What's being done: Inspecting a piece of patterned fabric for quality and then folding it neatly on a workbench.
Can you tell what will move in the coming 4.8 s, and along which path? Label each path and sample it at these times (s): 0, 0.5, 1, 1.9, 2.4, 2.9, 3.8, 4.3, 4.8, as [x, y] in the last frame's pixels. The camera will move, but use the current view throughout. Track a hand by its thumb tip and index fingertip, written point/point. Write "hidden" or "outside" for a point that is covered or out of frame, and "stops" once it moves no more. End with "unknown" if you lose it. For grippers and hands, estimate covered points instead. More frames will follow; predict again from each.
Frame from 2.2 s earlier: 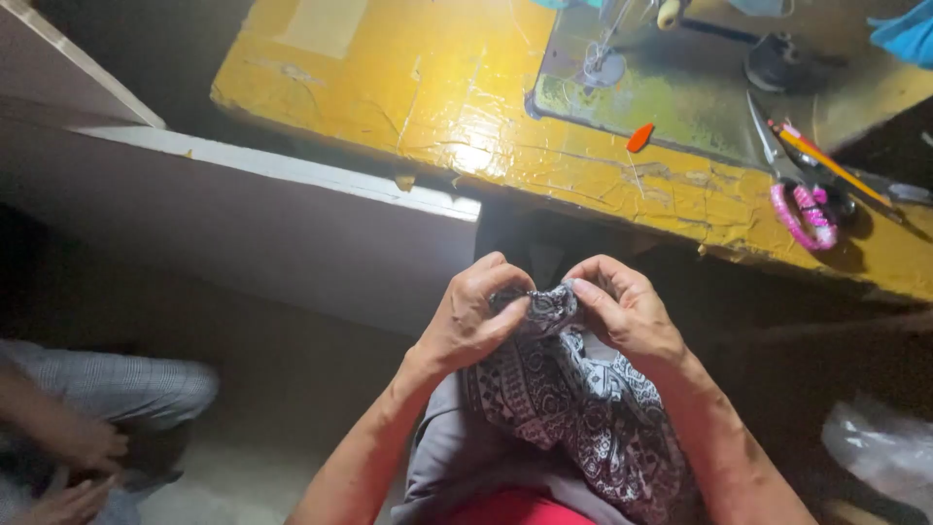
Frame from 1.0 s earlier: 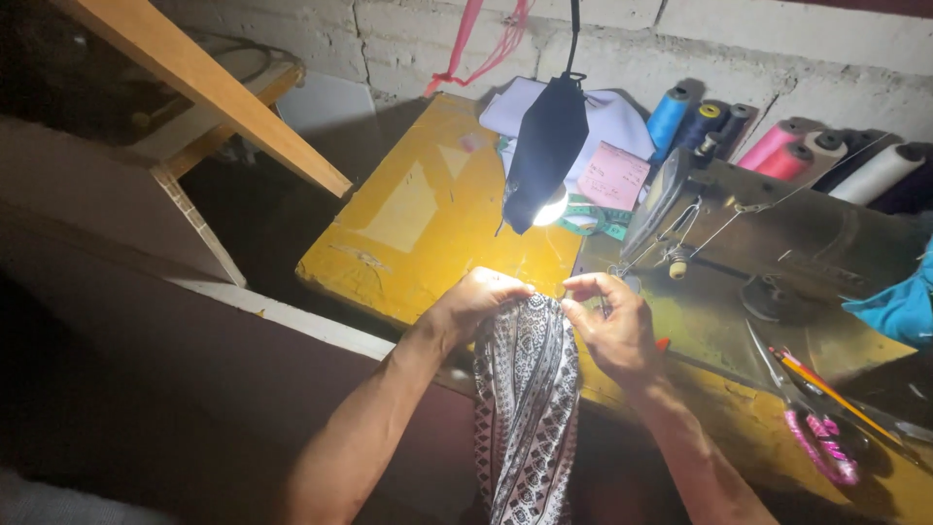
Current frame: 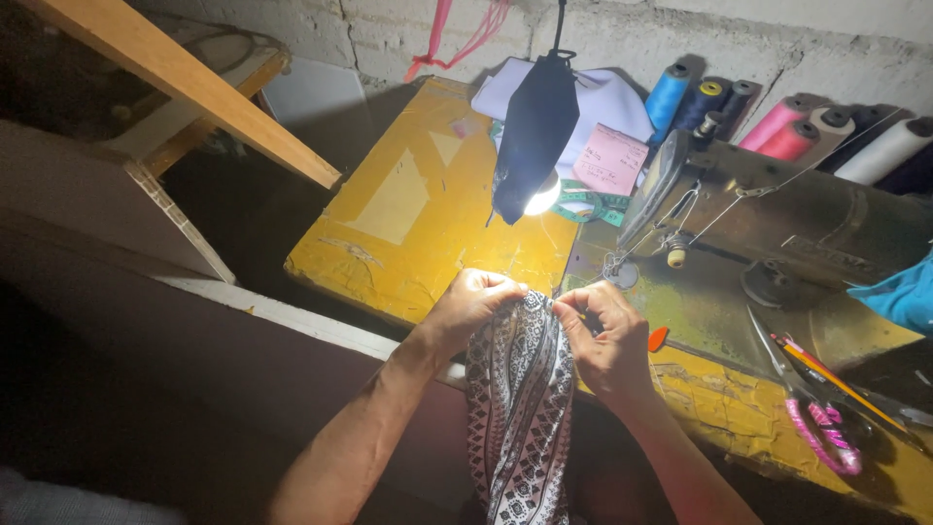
black and white patterned fabric: [520, 401] [520, 411] [524, 425] [532, 447] [537, 448] [537, 453] [537, 458] [535, 460] [532, 446]
small dark thread snips: [589, 321] [588, 327] [587, 330] [594, 355] [593, 357] [618, 358] [602, 346] [598, 380] [607, 351]
left hand: [530, 297]/[521, 310] [538, 300]/[527, 315] [562, 309]/[543, 329] [552, 332]/[542, 344] [555, 337]/[550, 346] [558, 340]/[555, 350] [564, 358]/[553, 370] [548, 349]/[542, 361] [539, 326]/[538, 337]
right hand: [558, 305]/[557, 308] [553, 315]/[552, 317] [552, 322]/[554, 322] [559, 346]/[557, 333] [561, 349]/[556, 343] [584, 341]/[582, 351] [575, 341]/[572, 365] [572, 371]/[563, 366] [568, 342]/[571, 346]

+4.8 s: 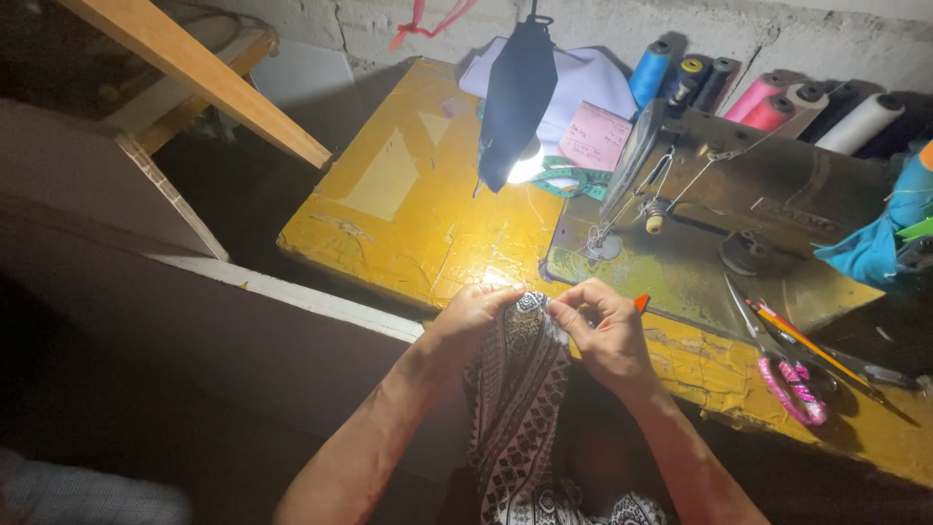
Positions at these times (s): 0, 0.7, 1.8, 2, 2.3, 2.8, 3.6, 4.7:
black and white patterned fabric: [518, 405] [512, 394] [513, 394] [512, 395] [513, 397] [514, 398] [516, 387] [509, 363]
small dark thread snips: [588, 314] [577, 284] [587, 292] [595, 302] [583, 315] [577, 317] [578, 275] [578, 265]
left hand: [524, 294]/[523, 304] [531, 311]/[526, 306] [534, 300]/[532, 303] [531, 301]/[528, 307] [538, 300]/[532, 309] [536, 302]/[524, 313] [527, 271]/[529, 280] [505, 254]/[520, 256]
right hand: [551, 306]/[554, 310] [556, 283]/[554, 304] [562, 293]/[559, 308] [559, 291]/[558, 280] [549, 313]/[545, 307] [550, 312]/[549, 308] [546, 280]/[547, 293] [543, 268]/[549, 276]

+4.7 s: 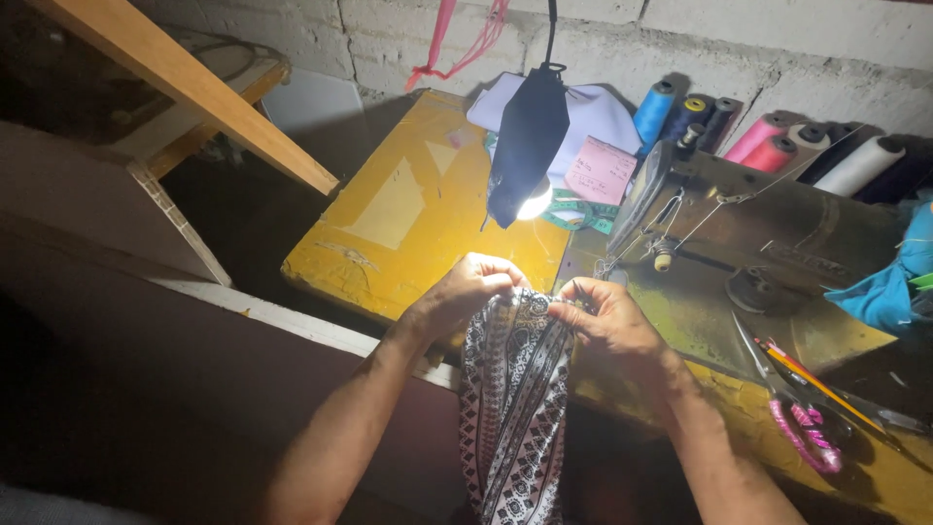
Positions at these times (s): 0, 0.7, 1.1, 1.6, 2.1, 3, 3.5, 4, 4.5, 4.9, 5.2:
black and white patterned fabric: [515, 401] [536, 441] [541, 458] [542, 463] [542, 471] [546, 523] outside outside stops
small dark thread snips: [586, 302] [597, 343] [604, 370] [589, 380] [611, 381] [610, 402] [622, 420] [602, 454] [597, 455] stops
left hand: [512, 290]/[527, 292] [518, 322]/[530, 316] [543, 336]/[520, 320] [546, 343]/[522, 325] [546, 350]/[523, 326] [559, 400]/[562, 401] [547, 420]/[549, 421] [549, 429]/[552, 428] stops
right hand: [550, 304]/[556, 311] [597, 347]/[577, 336] [576, 361]/[573, 355] [580, 367]/[581, 367] [579, 363]/[576, 350] [568, 398]/[568, 399] [584, 411]/[602, 380] [575, 443]/[570, 427] stops

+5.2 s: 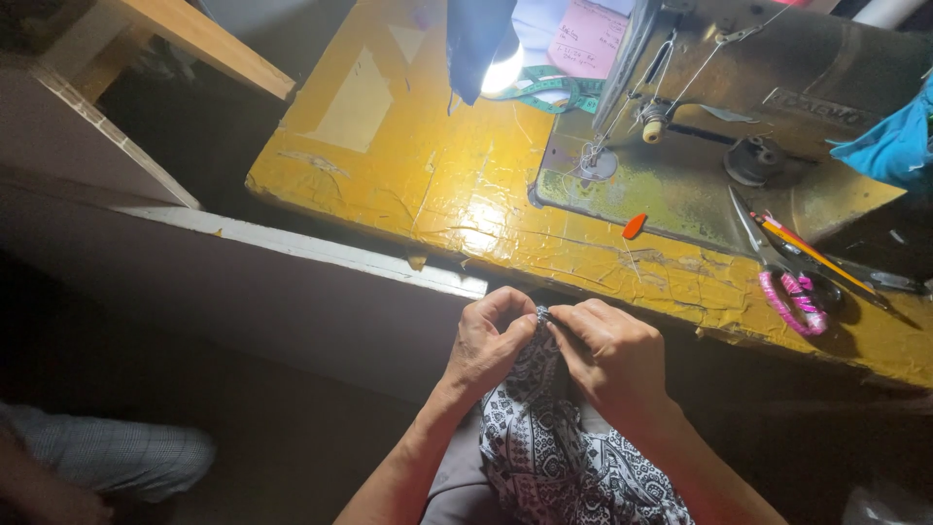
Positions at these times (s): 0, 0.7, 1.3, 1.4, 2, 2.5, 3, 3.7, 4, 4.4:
black and white patterned fabric: [542, 435] [541, 435] [542, 435] [540, 434] [532, 398] [516, 369] [509, 375] [511, 379] stops
small dark thread snips: [574, 337] [571, 334] [583, 322] [580, 332] [580, 289] [580, 253] [566, 283] [548, 280] [566, 275] [552, 278]
left hand: [533, 317]/[536, 316] [530, 321]/[533, 320] [531, 321]/[532, 321] [534, 316]/[536, 315] [521, 293]/[532, 282] [518, 252]/[514, 269] [517, 253]/[511, 270] [524, 263]/[523, 277] [519, 262]/[514, 280] [528, 265]/[521, 283]
right hand: [556, 324]/[548, 316] [552, 322]/[545, 318] [549, 323]/[545, 323] [533, 350]/[541, 310] [572, 276]/[560, 284] [538, 264]/[537, 265] [543, 286]/[521, 258] [536, 280]/[538, 269] [542, 276]/[549, 268] [530, 282]/[542, 278]

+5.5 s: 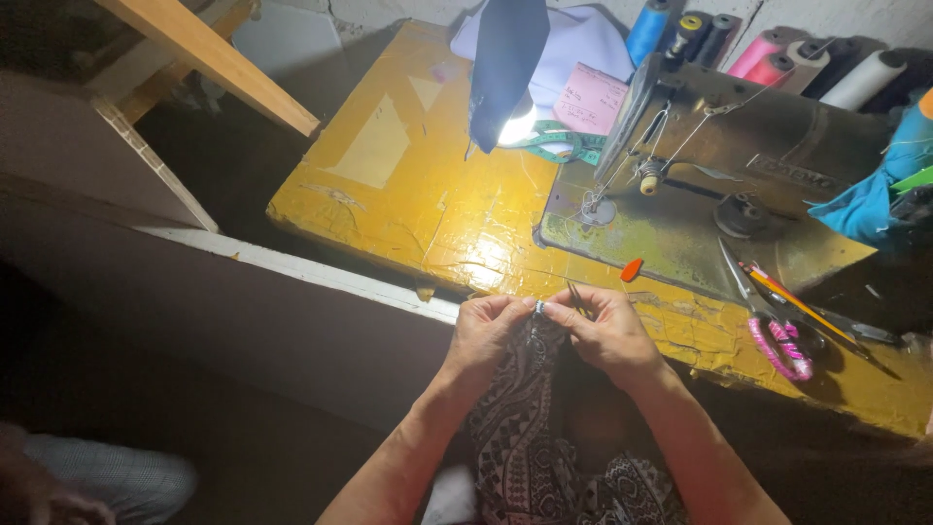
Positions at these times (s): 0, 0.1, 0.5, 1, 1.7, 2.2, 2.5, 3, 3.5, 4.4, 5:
black and white patterned fabric: [519, 423] [518, 423] [519, 421] [518, 425] [519, 427] [518, 420] [517, 384] [510, 364] [511, 363] [513, 328] [510, 305]
small dark thread snips: [579, 299] [586, 298] [589, 310] [578, 330] [574, 319] [585, 303] [576, 263] [579, 261] [571, 265] [571, 218] [553, 202]
left hand: [535, 304]/[538, 312] [535, 305]/[538, 315] [525, 309]/[525, 322] [533, 311]/[536, 325] [532, 315]/[539, 329] [527, 305]/[531, 319] [530, 263]/[521, 280] [527, 257]/[509, 272] [527, 257]/[518, 267] [514, 219]/[511, 220] [515, 206]/[511, 211]
right hand: [549, 312]/[546, 313] [552, 312]/[552, 316] [559, 307]/[551, 295] [553, 323]/[544, 314] [550, 321]/[550, 321] [548, 286]/[540, 291] [538, 270]/[537, 280] [541, 253]/[539, 252] [534, 267]/[534, 262] [541, 218]/[542, 227] [524, 203]/[523, 210]

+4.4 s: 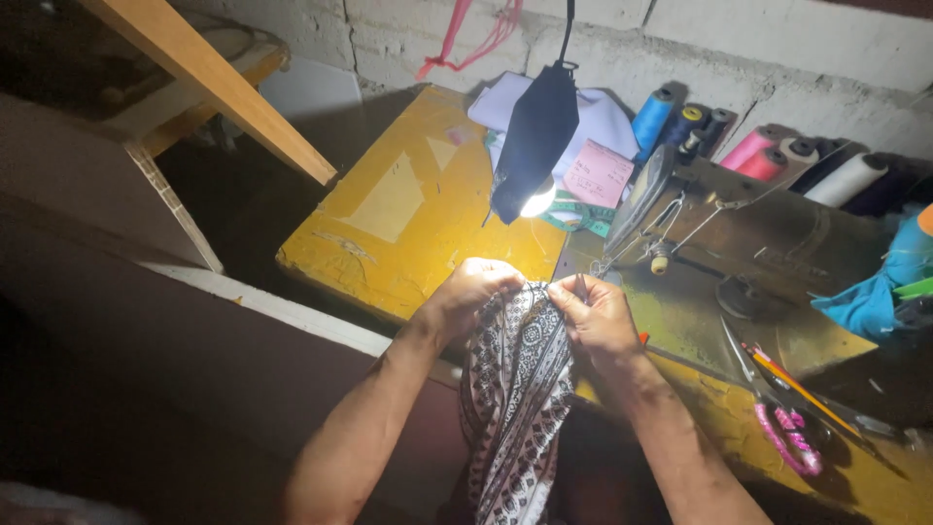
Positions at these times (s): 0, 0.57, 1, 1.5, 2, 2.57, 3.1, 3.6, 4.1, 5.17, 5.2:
black and white patterned fabric: [518, 397] [514, 371] [510, 371] [511, 367] [509, 369] [508, 386] [517, 414] [521, 421] [522, 423] [521, 432] [520, 432]
small dark thread snips: [580, 289] [561, 271] [553, 271] [561, 270] [560, 272] [568, 275] [556, 335] [578, 328] [587, 325] stops
left hand: [525, 287]/[521, 287] [524, 271]/[519, 275] [521, 271]/[517, 279] [522, 269]/[517, 277] [520, 277]/[516, 284] [510, 300]/[514, 297] [525, 289]/[518, 290] [529, 319]/[519, 299] [534, 324]/[518, 300] [543, 336]/[532, 310] [542, 336]/[531, 310]
right hand: [550, 287]/[551, 295] [534, 269]/[531, 276] [523, 277]/[523, 272] [530, 274]/[530, 279] [532, 272]/[529, 281] [530, 291]/[534, 295] [559, 324]/[546, 311] [545, 322]/[545, 305] [553, 323]/[550, 309] [559, 323]/[556, 302] [564, 319]/[560, 299]

